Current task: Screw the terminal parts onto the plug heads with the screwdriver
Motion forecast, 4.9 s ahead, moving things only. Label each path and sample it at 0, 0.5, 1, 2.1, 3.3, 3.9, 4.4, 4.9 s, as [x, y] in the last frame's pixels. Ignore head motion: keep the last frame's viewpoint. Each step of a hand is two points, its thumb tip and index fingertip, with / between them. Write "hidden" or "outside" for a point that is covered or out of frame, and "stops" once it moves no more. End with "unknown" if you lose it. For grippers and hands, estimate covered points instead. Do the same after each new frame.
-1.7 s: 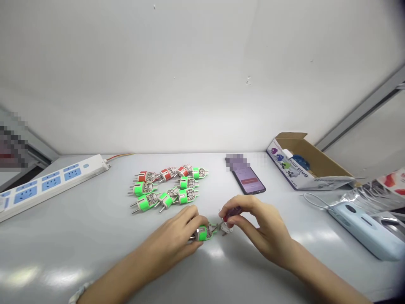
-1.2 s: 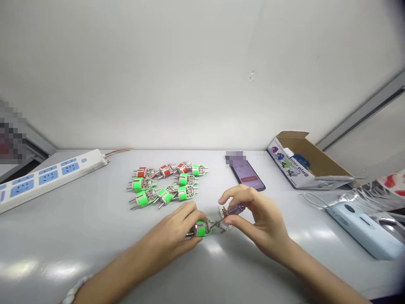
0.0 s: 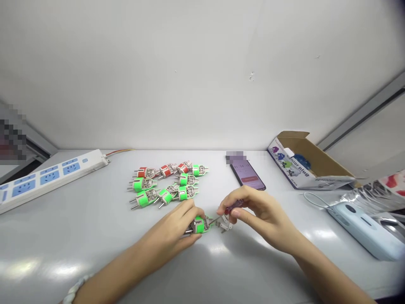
purple-handled screwdriver: [227, 212] [226, 215] [226, 216] [226, 216] [246, 196] [245, 198] [243, 194] [246, 186]
green plug head: [201, 225] [201, 227] [201, 227] [201, 227] [157, 182] [167, 178] [166, 182] [166, 182]
left hand: [195, 234]/[204, 224] [195, 232]/[205, 225] [192, 232]/[204, 227] [193, 231]/[203, 228] [156, 183]/[162, 180] [167, 180]/[170, 177] [168, 201]/[165, 198] [160, 196]/[161, 193]
right hand: [232, 210]/[226, 213] [224, 214]/[231, 217] [224, 209]/[233, 217] [230, 213]/[227, 219] [253, 181]/[252, 187] [250, 184]/[249, 189] [250, 181]/[246, 187] [250, 179]/[247, 180]

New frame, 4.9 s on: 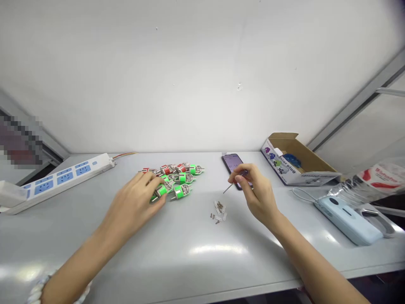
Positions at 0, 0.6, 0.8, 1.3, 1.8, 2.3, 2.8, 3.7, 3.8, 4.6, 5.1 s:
purple-handled screwdriver: [235, 182] [222, 202] [221, 202] [220, 205] [220, 206] [218, 208] [219, 208] [221, 212] stops
green plug head: [163, 190] [194, 207] [195, 210] [200, 217] [202, 217] [201, 216] [201, 215] stops
left hand: [161, 192]/[162, 190] [191, 210]/[197, 206] [191, 213]/[198, 208] [192, 221]/[206, 214] [194, 218]/[208, 214] [195, 218]/[207, 213] [195, 217]/[207, 213] stops
right hand: [238, 176]/[236, 176] [219, 207]/[220, 208] [218, 207]/[222, 210] [218, 207]/[213, 212] [213, 208]/[212, 213] [216, 209]/[209, 212] [211, 211]/[208, 213] [207, 216]/[206, 214] [208, 217]/[205, 213] [211, 213]/[207, 216] [210, 214]/[206, 213]

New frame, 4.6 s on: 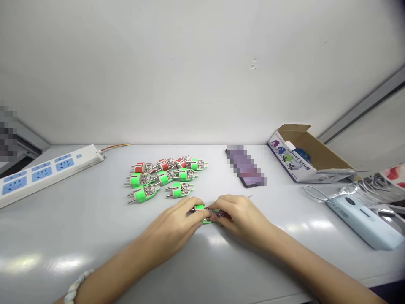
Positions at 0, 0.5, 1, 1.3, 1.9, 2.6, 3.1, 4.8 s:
purple-handled screwdriver: [227, 213] [226, 213] [246, 187] [239, 190] [242, 188] [235, 191] [233, 191] [227, 204]
left hand: [195, 218]/[209, 218] [196, 216]/[209, 216] [191, 218]/[209, 216] [190, 218]/[209, 217] [186, 220]/[208, 219] [186, 222]/[210, 219] [188, 223]/[210, 219] [197, 222]/[212, 219]
right hand: [214, 213]/[210, 216] [214, 214]/[209, 213] [244, 176]/[246, 188] [237, 179]/[240, 192] [245, 174]/[243, 188] [238, 173]/[237, 190] [235, 175]/[236, 191] [234, 204]/[227, 203]

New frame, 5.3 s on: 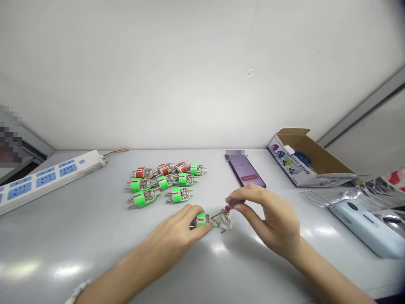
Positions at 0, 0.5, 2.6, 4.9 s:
right hand: [238, 203]/[229, 201] [240, 201]/[233, 205] [234, 201]/[239, 209] [240, 202]/[236, 210]

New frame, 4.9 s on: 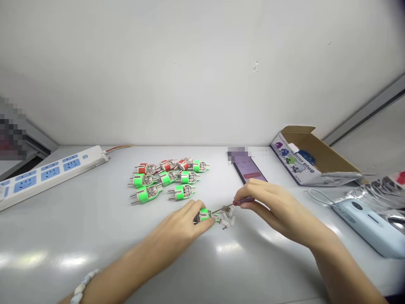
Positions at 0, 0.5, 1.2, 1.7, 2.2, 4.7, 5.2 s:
purple-handled screwdriver: [235, 203] [236, 205] [246, 187] [240, 197] [242, 197] [230, 210] [230, 209]
right hand: [243, 199]/[239, 207] [239, 199]/[246, 211] [247, 181]/[249, 187] [236, 189]/[242, 200] [241, 185]/[245, 196] [244, 204]/[234, 201] [244, 204]/[228, 195]

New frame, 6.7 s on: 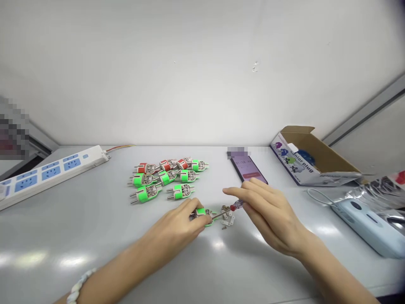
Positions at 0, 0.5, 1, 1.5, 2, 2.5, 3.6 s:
right hand: [245, 201]/[227, 197] [240, 205]/[232, 205] [234, 201]/[233, 193] [236, 202]/[243, 203] [241, 198]/[230, 190] [232, 201]/[241, 201] [242, 205]/[251, 204]

